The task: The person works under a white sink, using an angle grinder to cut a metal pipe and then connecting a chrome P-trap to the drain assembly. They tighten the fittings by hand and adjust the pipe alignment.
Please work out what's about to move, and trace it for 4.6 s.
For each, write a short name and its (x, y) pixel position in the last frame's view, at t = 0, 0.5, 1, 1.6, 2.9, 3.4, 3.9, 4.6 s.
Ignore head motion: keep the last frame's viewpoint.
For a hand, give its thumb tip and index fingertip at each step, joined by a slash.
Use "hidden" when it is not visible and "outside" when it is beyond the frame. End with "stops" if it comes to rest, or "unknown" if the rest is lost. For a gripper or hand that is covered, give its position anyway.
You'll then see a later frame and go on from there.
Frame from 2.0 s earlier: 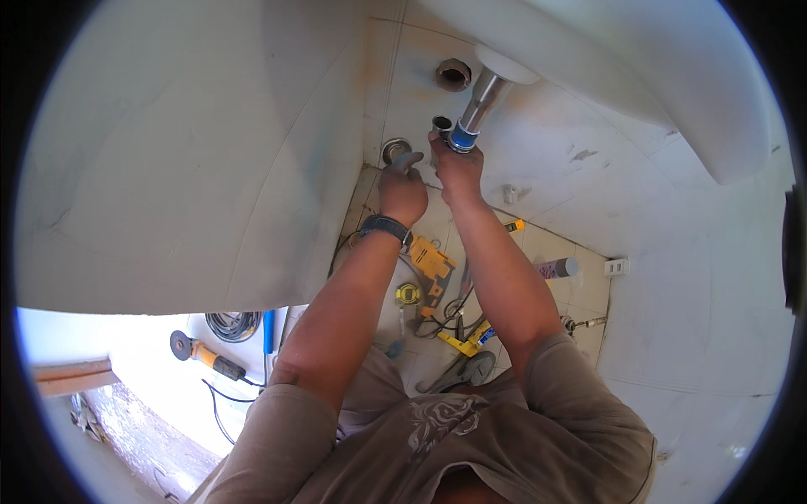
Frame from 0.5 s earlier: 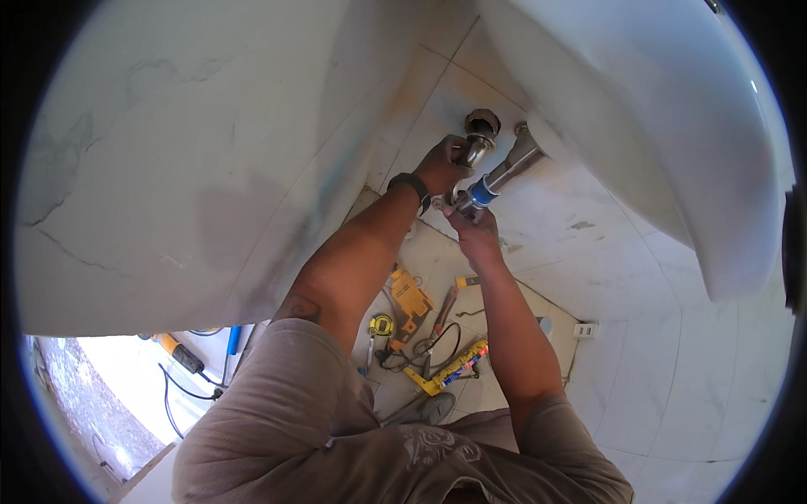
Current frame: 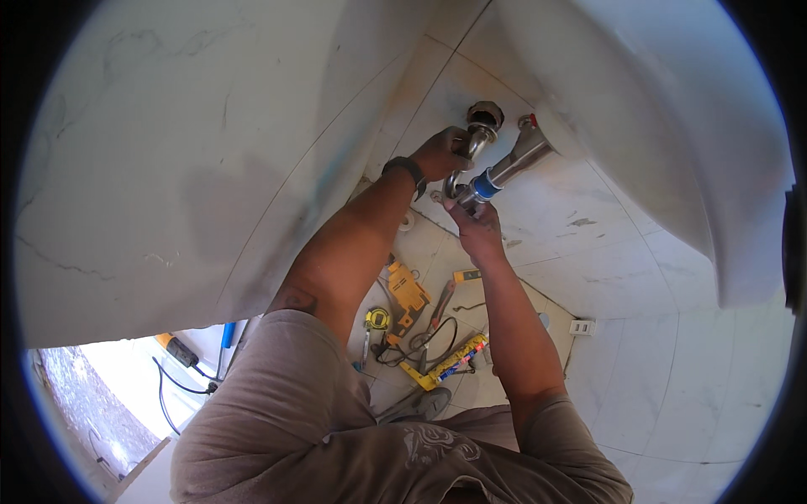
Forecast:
left hand: (470, 167)/(469, 139) (468, 172)/(466, 157) (467, 169)/(467, 157) (467, 169)/(466, 153) (464, 169)/(457, 158) (455, 162)/(457, 159) (455, 156)/(461, 156) (454, 154)/(460, 154)
right hand: (447, 201)/(455, 195) (462, 211)/(466, 197) (494, 135)/(476, 139) (487, 123)/(475, 126) (470, 179)/(470, 162) (456, 174)/(468, 162) (455, 173)/(466, 157) (483, 138)/(479, 135)

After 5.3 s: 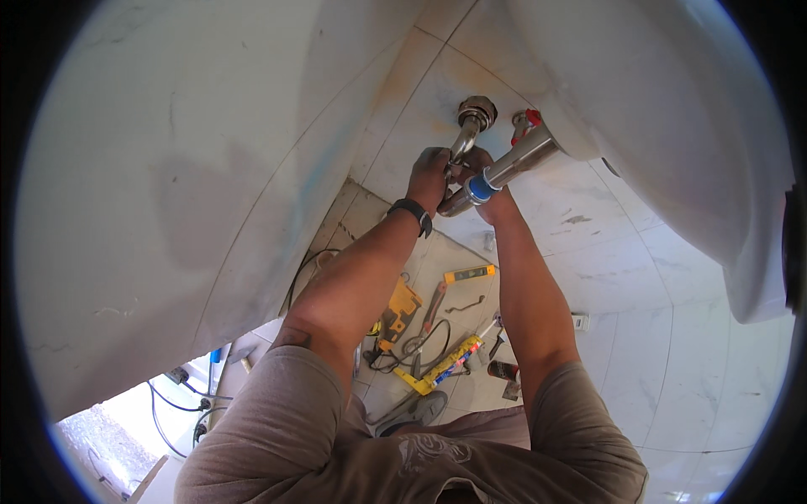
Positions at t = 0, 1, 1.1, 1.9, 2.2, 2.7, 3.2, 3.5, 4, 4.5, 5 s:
right hand: (454, 171)/(461, 153) (440, 185)/(441, 188) (440, 184)/(441, 188) (440, 183)/(441, 185) (443, 186)/(447, 186) (444, 182)/(450, 191) (442, 181)/(450, 192) (442, 180)/(450, 192) (441, 191)/(448, 185) (473, 199)/(473, 182) (461, 190)/(461, 180)

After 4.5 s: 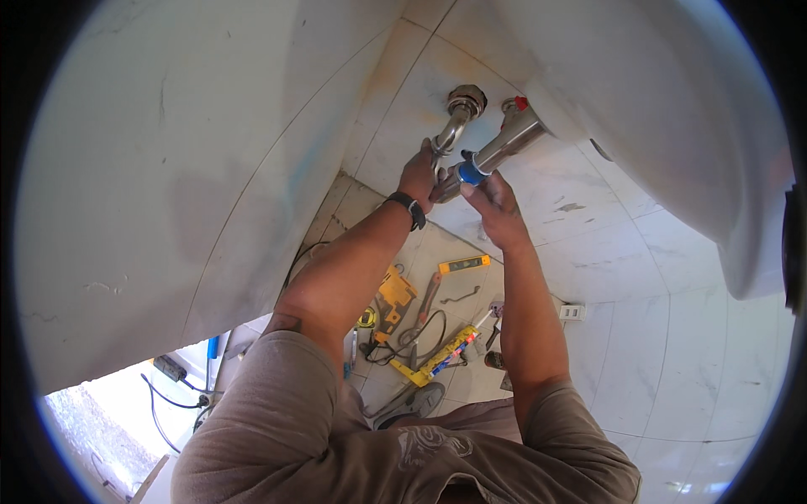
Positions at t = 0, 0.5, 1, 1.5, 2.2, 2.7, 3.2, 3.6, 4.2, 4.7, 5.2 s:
chrome U-bend trap pipe: (443, 192) (439, 191) (438, 189) (439, 191) (438, 188) (436, 181) (436, 168) (434, 169) (435, 172) (441, 185) (433, 167)
left hand: (425, 139)/(443, 148) (427, 136)/(447, 146) (430, 134)/(446, 146) (429, 135)/(448, 146) (423, 140)/(445, 152) (429, 161)/(439, 162) (461, 190)/(450, 179) (459, 191)/(447, 176) (460, 199)/(451, 188) stops
right hand: (464, 186)/(464, 170) (451, 177)/(451, 168) (444, 166)/(446, 164) (446, 180)/(444, 167) (437, 187)/(436, 178) (451, 185)/(448, 159) (445, 180)/(446, 157) (442, 165)/(451, 160) (446, 177)/(448, 160) (454, 188)/(448, 157) (448, 161)/(453, 161)

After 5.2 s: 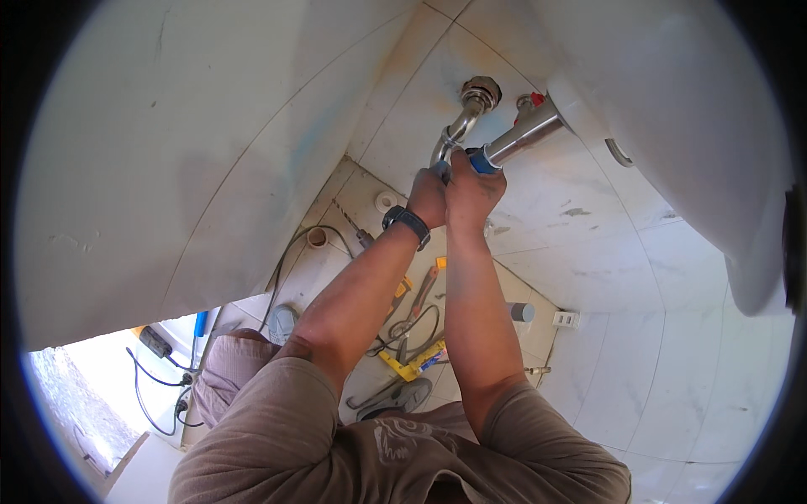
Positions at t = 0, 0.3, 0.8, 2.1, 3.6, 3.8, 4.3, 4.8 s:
right hand: (457, 152)/(462, 153) (459, 174)/(457, 146) (455, 157)/(462, 148) (455, 149)/(463, 148) (456, 163)/(461, 149) (451, 150)/(463, 147) (455, 161)/(459, 152) (460, 170)/(460, 149)

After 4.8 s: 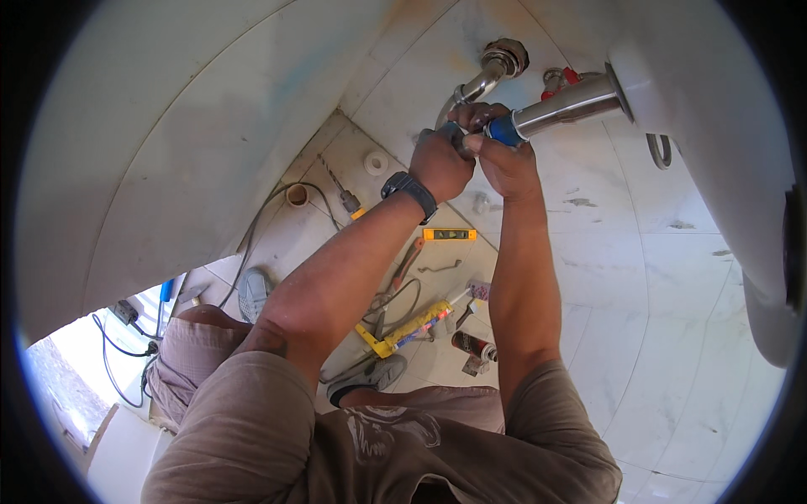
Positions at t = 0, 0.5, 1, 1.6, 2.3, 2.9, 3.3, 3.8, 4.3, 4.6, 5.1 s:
chrome U-bend trap pipe: (453, 129) (453, 129) (449, 119) (452, 126) (455, 128) (457, 144) (458, 150) (458, 149) (457, 142) (457, 152) (459, 150)
left hand: (469, 152)/(461, 142) (467, 155)/(460, 141) (467, 158)/(459, 147) (469, 157)/(460, 142) (470, 154)/(463, 144) (452, 120)/(462, 119) (453, 111)/(463, 112) (446, 98)/(466, 110) (449, 100)/(460, 116) (453, 108)/(465, 112) (449, 100)/(459, 114)
right hand: (475, 136)/(477, 113) (474, 135)/(477, 104) (472, 112)/(484, 111) (466, 122)/(478, 117) (471, 126)/(479, 119) (470, 137)/(478, 111) (472, 153)/(473, 116) (469, 138)/(477, 118) (467, 117)/(477, 116) (472, 148)/(479, 116) (472, 122)/(474, 126)

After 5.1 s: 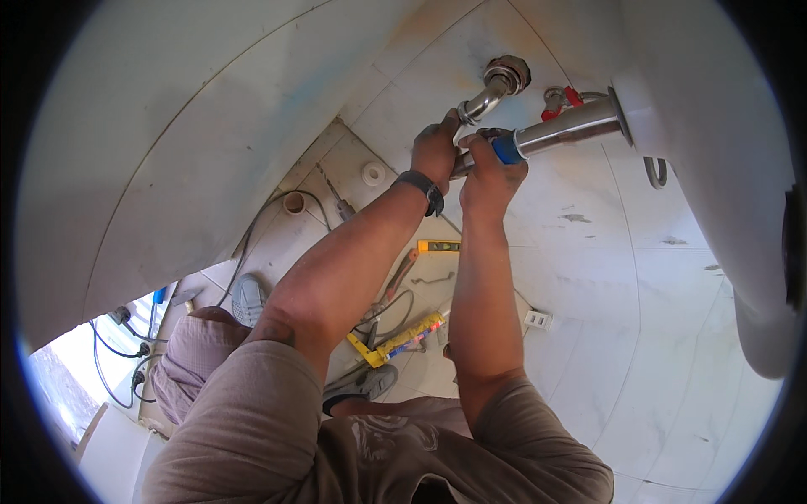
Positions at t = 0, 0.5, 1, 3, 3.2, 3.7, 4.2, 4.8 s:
chrome U-bend trap pipe: (458, 164) (453, 155) hidden (410, 137) (393, 132) (409, 143) (440, 158) (446, 166)
left hand: (450, 114)/(459, 129) (466, 117)/(451, 107) (491, 144)/(471, 136) (423, 159)/(415, 121) (409, 135)/(407, 119) (423, 119)/(431, 115) (462, 119)/(454, 107) (473, 129)/(467, 113)
right hand: (473, 138)/(475, 142) (445, 182)/(470, 153) (426, 142)/(435, 134) (387, 233)/(388, 209) (397, 223)/(397, 199) (454, 166)/(447, 156) (489, 110)/(475, 109) (490, 99)/(479, 98)

